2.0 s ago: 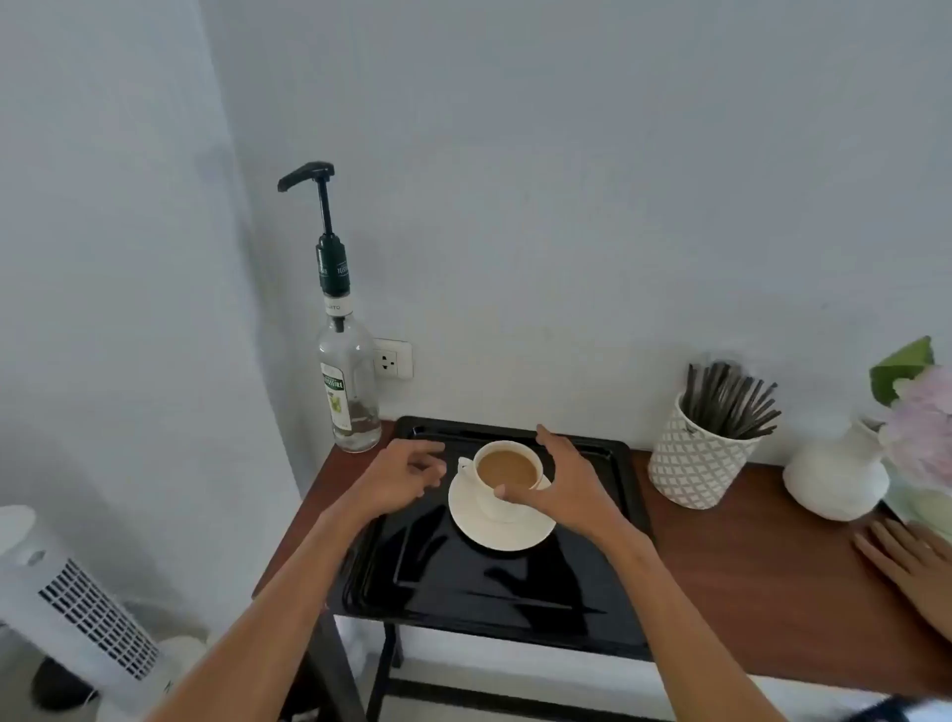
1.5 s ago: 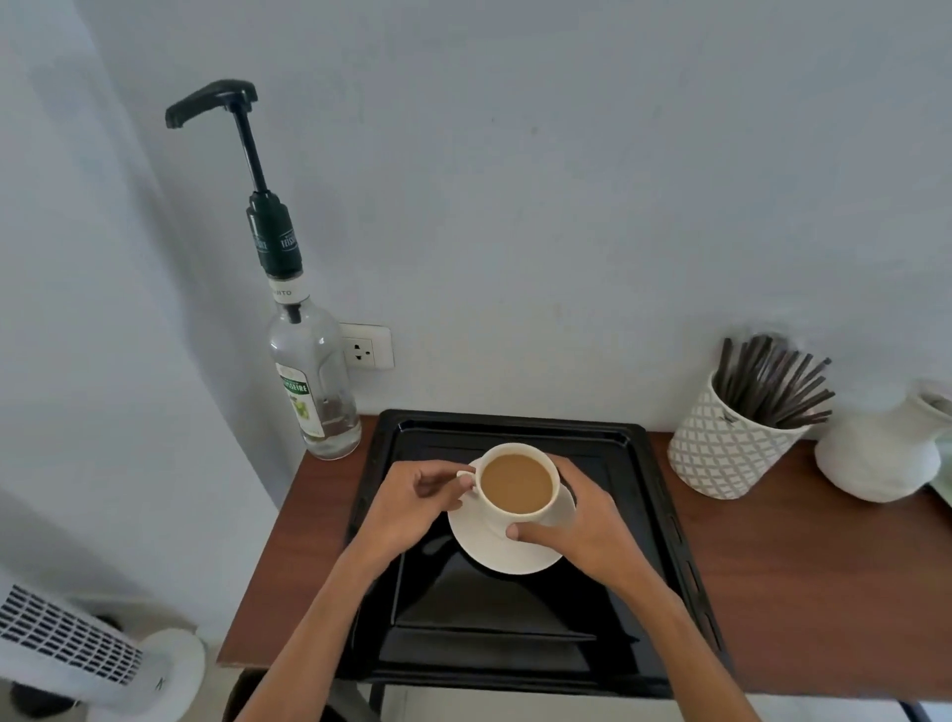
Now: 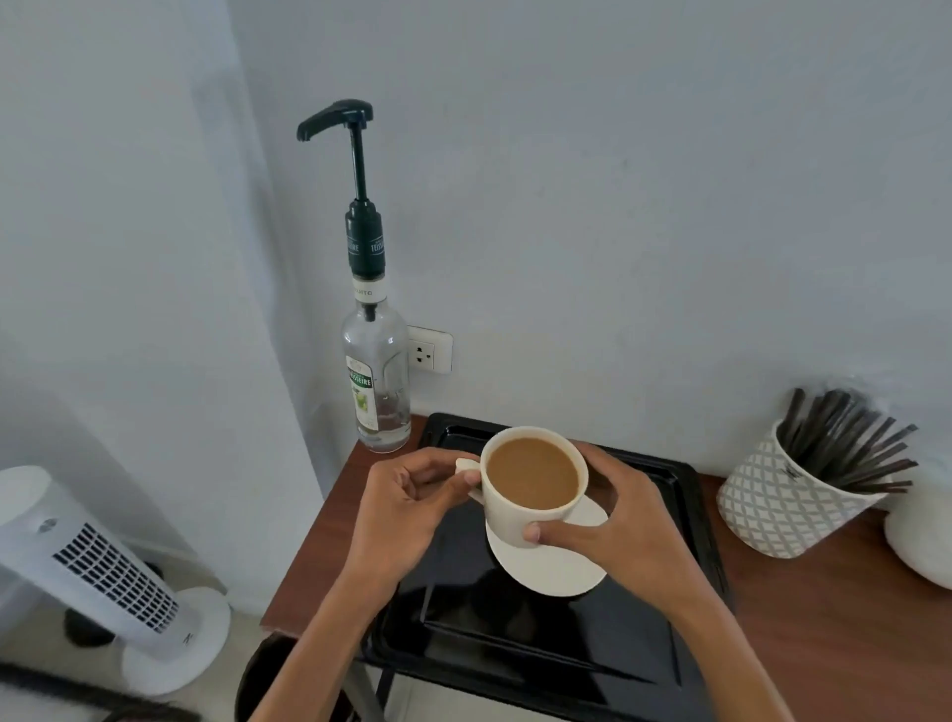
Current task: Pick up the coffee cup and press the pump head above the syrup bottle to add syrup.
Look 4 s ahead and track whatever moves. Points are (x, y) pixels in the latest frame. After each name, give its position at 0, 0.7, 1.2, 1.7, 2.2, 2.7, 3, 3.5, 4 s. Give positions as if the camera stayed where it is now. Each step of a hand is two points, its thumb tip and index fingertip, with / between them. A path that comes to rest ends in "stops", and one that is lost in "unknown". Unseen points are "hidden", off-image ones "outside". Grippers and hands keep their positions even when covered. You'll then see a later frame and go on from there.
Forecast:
white coffee cup: (530, 485) (389, 439) (268, 349) (260, 249) (279, 226) (251, 193) (251, 188) (264, 188) (254, 184)
dark green syrup pump head: (341, 115) (341, 115) (341, 115) (356, 115) (361, 140) (365, 146) stops
left hand: (474, 471)/(482, 458) (344, 428)/(352, 414) (235, 336)/(246, 329) (230, 236)/(238, 225) (236, 211)/(253, 201) (217, 178)/(236, 167) (213, 172)/(241, 166) (233, 177)/(238, 156) (226, 171)/(237, 155)
right hand: (521, 539)/(538, 453) (390, 488)/(412, 402) (322, 363)/(342, 293) (355, 58)/(348, 90) (326, 90)/(324, 144) (330, 97)/(320, 143) (330, 95)/(322, 141) (331, 90)/(324, 144) (332, 88)/(327, 148)

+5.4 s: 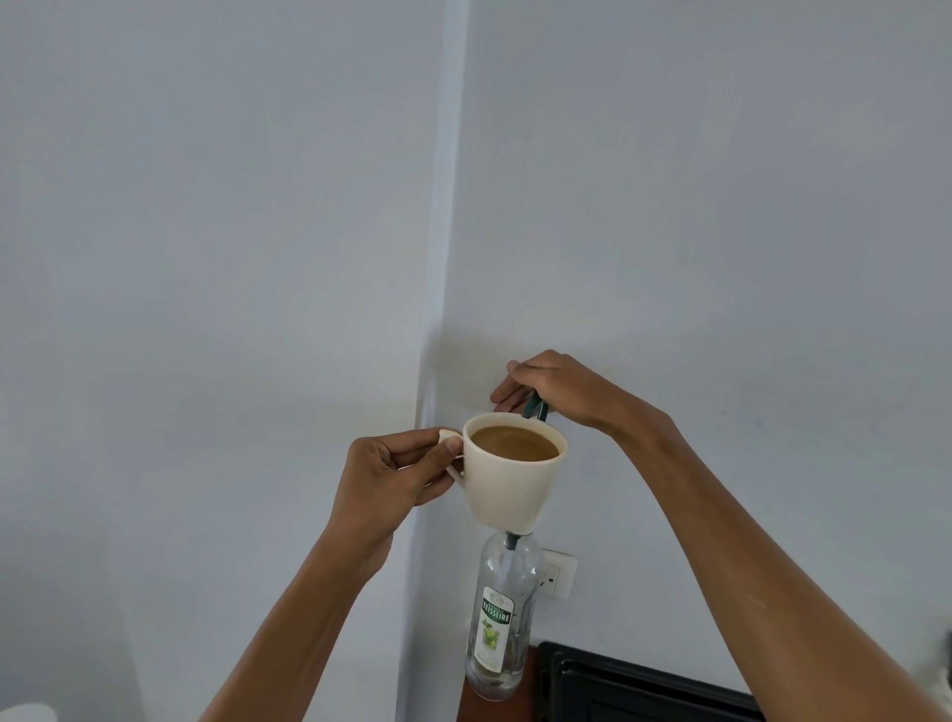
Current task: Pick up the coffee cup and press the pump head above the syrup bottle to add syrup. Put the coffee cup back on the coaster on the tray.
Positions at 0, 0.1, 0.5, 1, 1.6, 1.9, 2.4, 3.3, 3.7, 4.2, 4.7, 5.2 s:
white coffee cup: (512, 469) (511, 468) (510, 467) (508, 467) (508, 469) (511, 469) (507, 469) (509, 471) (502, 471) (534, 508) (642, 614) (737, 705)
left hand: (456, 443)/(464, 428) (455, 443)/(463, 428) (452, 438)/(462, 425) (451, 439)/(460, 425) (450, 439)/(461, 423) (453, 440)/(464, 425) (451, 440)/(460, 426) (452, 441)/(461, 428) (445, 442)/(454, 427) (473, 479)/(484, 467) (574, 586)/(590, 569) (662, 667)/(685, 656)
right hand: (510, 361)/(494, 401) (510, 361)/(494, 401) (512, 360)/(496, 401) (510, 357)/(496, 395) (510, 361)/(494, 405) (511, 362)/(496, 408) (511, 363)/(500, 412) (508, 367)/(507, 421) (508, 352)/(499, 402) (596, 370)/(570, 391) (719, 587)/(679, 549) outside/(752, 651)

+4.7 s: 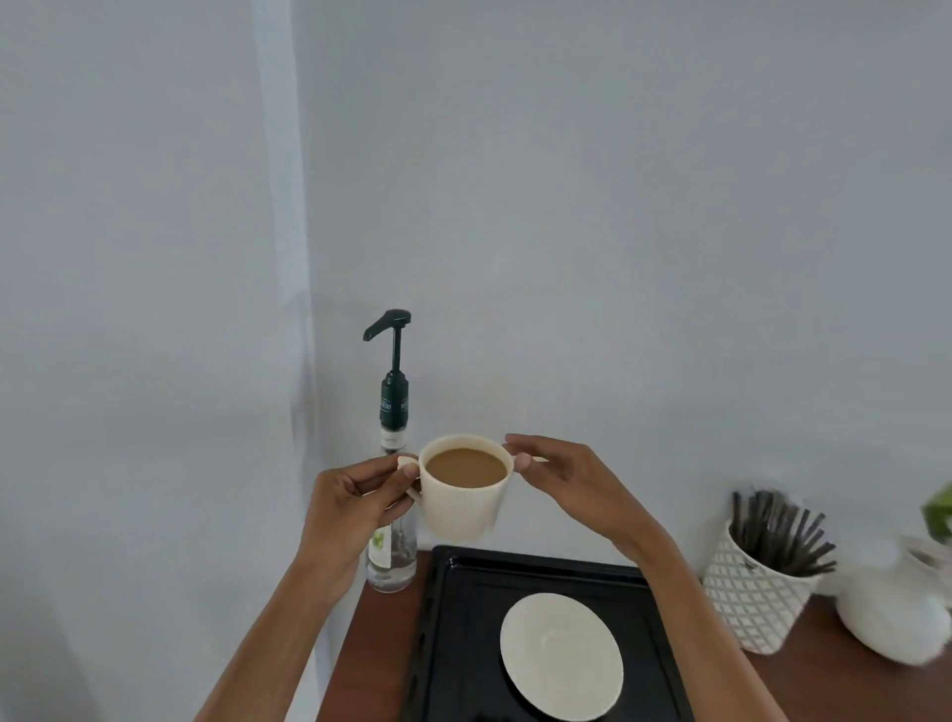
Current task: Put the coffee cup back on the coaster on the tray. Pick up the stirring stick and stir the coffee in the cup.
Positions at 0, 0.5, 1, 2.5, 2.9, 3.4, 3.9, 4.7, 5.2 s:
white coffee cup: (464, 485) (541, 544) (568, 582) (567, 623) stops
brown stirring stick: hidden hidden hidden hidden hidden hidden hidden (780, 522) (668, 533)
left hand: (411, 471)/(420, 455) (484, 525)/(498, 513) (521, 567)/(528, 552) (528, 612)/(534, 601) stops
right hand: (513, 454)/(502, 438) (563, 565)/(551, 505) (586, 611)/(580, 544) (588, 660)/(587, 592) (586, 659)/(588, 591) (718, 575)/(716, 546) (823, 574)/(825, 562) (778, 507)/(772, 498) (687, 484)/(682, 481)

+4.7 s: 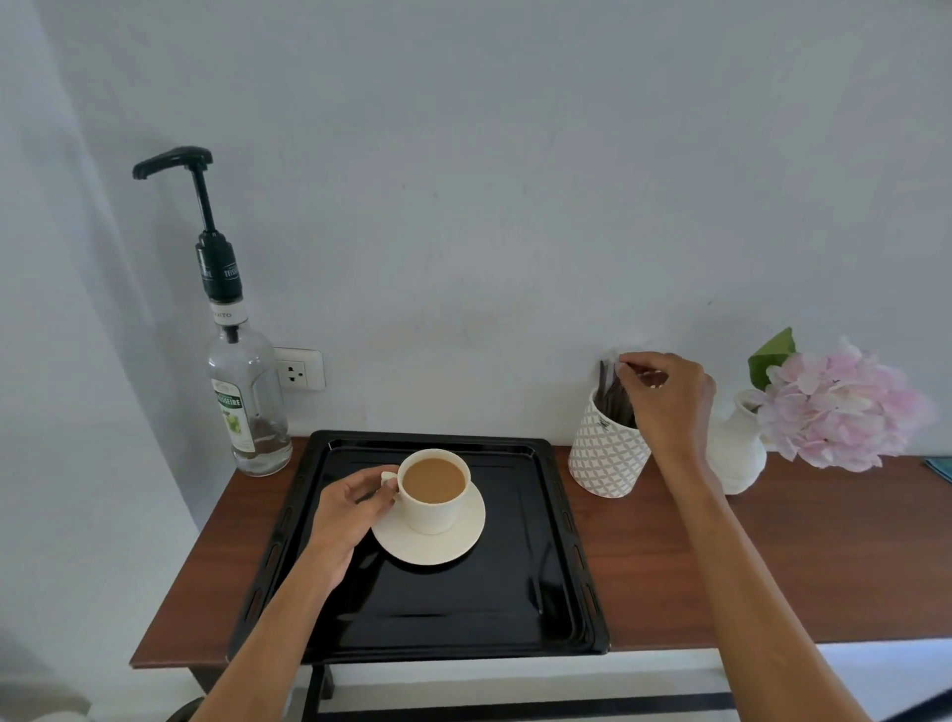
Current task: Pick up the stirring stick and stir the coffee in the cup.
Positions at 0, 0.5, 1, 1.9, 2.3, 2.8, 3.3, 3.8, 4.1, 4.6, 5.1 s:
brown stirring stick: (625, 380) (512, 392) (449, 446) (428, 445) (454, 449) (464, 437) (433, 433) (419, 443) (453, 449) (458, 438) (450, 431)
right hand: (624, 365)/(621, 358) (533, 344)/(528, 341) (453, 411)/(450, 415) (430, 431)/(422, 448) (450, 430)/(448, 453) (457, 425)/(455, 438) (422, 428)/(426, 432) (410, 435)/(410, 440) (442, 442)/(444, 449) (449, 425)/(453, 436) (440, 418)/(447, 429)

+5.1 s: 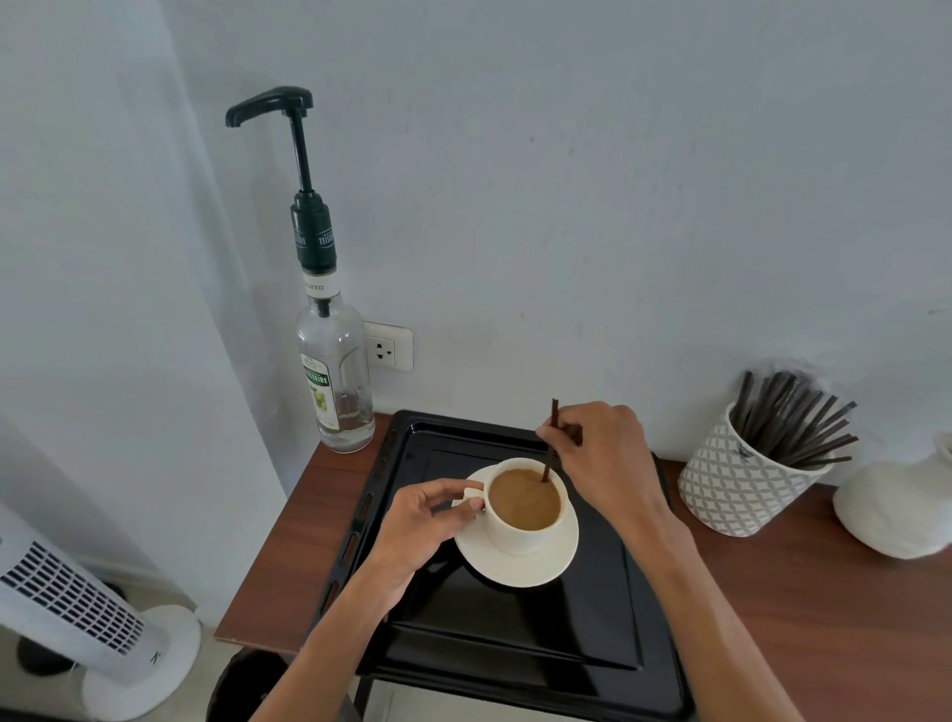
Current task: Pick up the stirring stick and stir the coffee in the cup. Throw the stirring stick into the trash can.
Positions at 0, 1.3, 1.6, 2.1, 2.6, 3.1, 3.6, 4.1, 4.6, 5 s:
brown stirring stick: (550, 441) (527, 465) (540, 442) (593, 442) (454, 502) (156, 529) (225, 624) (277, 639) (293, 643) hidden
left hand: (481, 502)/(486, 489) (481, 502)/(486, 490) (479, 502)/(485, 486) (420, 504)/(430, 489) (235, 532)/(251, 505) (70, 567)/(64, 496) (212, 552)/(200, 491) (252, 541)/(214, 486) (253, 537)/(211, 487) (251, 539)/(203, 491)
right hand: (541, 424)/(547, 437) (519, 448)/(520, 465) (538, 417)/(542, 440) (599, 415)/(590, 428) (478, 472)/(463, 490) (161, 516)/(163, 520) (209, 626)/(208, 625) (268, 636)/(269, 641) (285, 641)/(289, 644) (289, 660)/(303, 651)

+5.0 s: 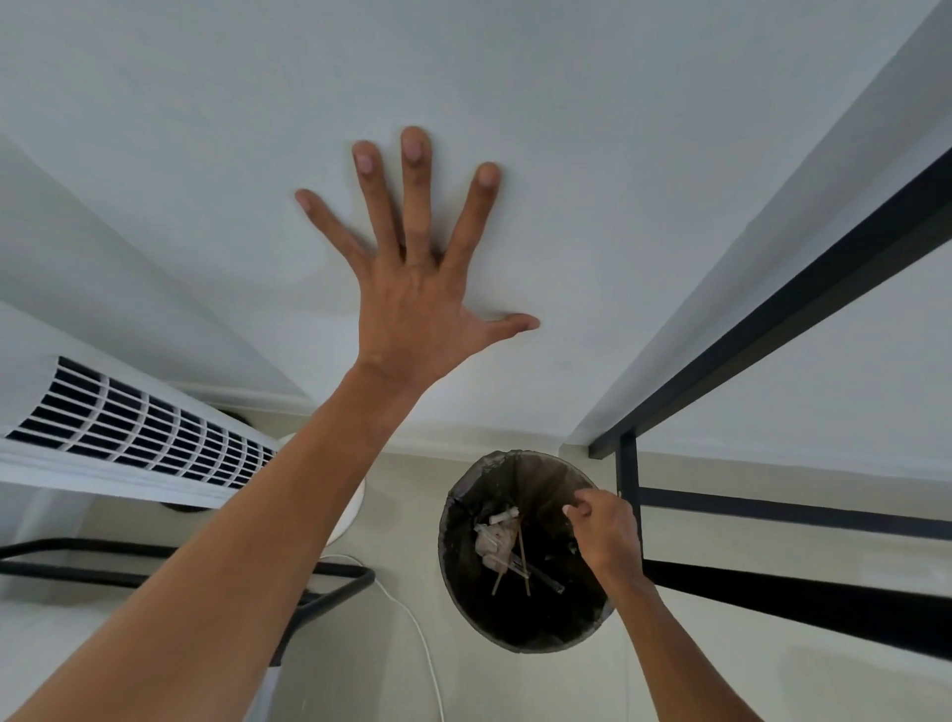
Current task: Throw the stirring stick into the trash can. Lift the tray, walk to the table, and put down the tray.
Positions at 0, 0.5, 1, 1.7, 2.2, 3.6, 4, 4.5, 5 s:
left hand: (554, 311)/(472, 153) (499, 396)/(473, 246) unknown
right hand: (565, 504)/(573, 489) (593, 506)/(609, 494) unknown

